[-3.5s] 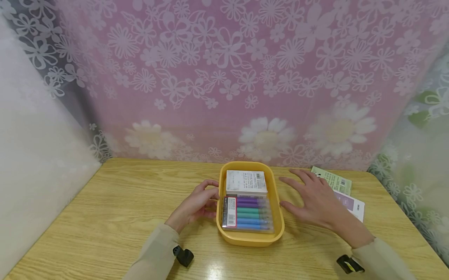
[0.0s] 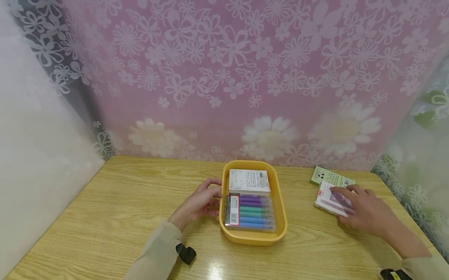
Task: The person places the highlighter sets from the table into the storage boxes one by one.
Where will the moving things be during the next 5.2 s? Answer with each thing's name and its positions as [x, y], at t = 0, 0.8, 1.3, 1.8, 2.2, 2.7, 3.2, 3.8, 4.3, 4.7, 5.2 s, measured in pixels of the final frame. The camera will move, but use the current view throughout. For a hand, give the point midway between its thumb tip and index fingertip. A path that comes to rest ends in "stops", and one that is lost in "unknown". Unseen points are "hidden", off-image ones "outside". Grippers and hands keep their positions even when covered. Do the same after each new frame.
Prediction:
white and purple highlighter box: [338, 201] [335, 197] [325, 195] [315, 197] [305, 201] [294, 203] [282, 204] [269, 204] [257, 206] [251, 206] [251, 207]
right hand: [337, 203] [333, 201] [326, 198] [316, 201] [307, 204] [295, 207] [284, 209] [272, 209] [260, 210] [255, 210] [255, 212]

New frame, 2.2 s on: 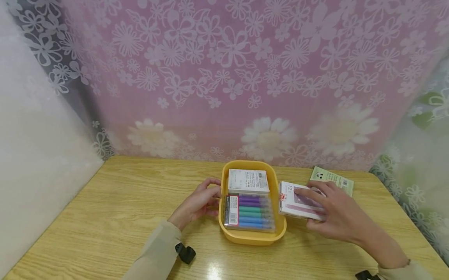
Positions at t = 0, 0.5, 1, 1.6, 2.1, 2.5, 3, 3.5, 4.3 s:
white and purple highlighter box: [304, 201] [293, 204] [281, 205] [268, 205] [256, 207] [251, 206] stops
right hand: [306, 205] [294, 208] [283, 209] [271, 209] [260, 211] [254, 210] [254, 212] [255, 212] [262, 206]

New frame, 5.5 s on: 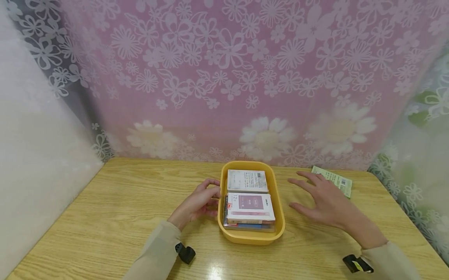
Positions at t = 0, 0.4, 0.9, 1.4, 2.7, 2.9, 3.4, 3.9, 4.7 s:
green panda highlighter box: [333, 180] [333, 180] [333, 180] [333, 180] [325, 180] [324, 181] [327, 184] [325, 185] [319, 185]
right hand: [293, 192] [305, 189] [315, 185] [321, 183] [325, 184] [325, 184] [330, 189] [331, 190] [325, 192]

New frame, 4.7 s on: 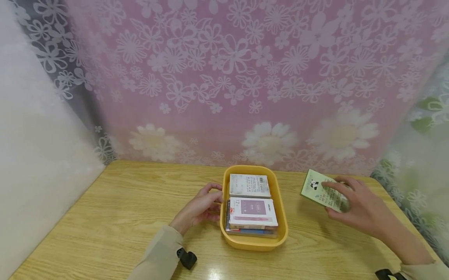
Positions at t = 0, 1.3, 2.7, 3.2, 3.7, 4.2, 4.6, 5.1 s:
green panda highlighter box: [325, 192] [314, 193] [294, 184] [288, 184] [281, 182] [271, 181] [262, 179] [252, 181]
right hand: [328, 197] [318, 198] [300, 189] [294, 190] [286, 188] [277, 187] [268, 185] [258, 186]

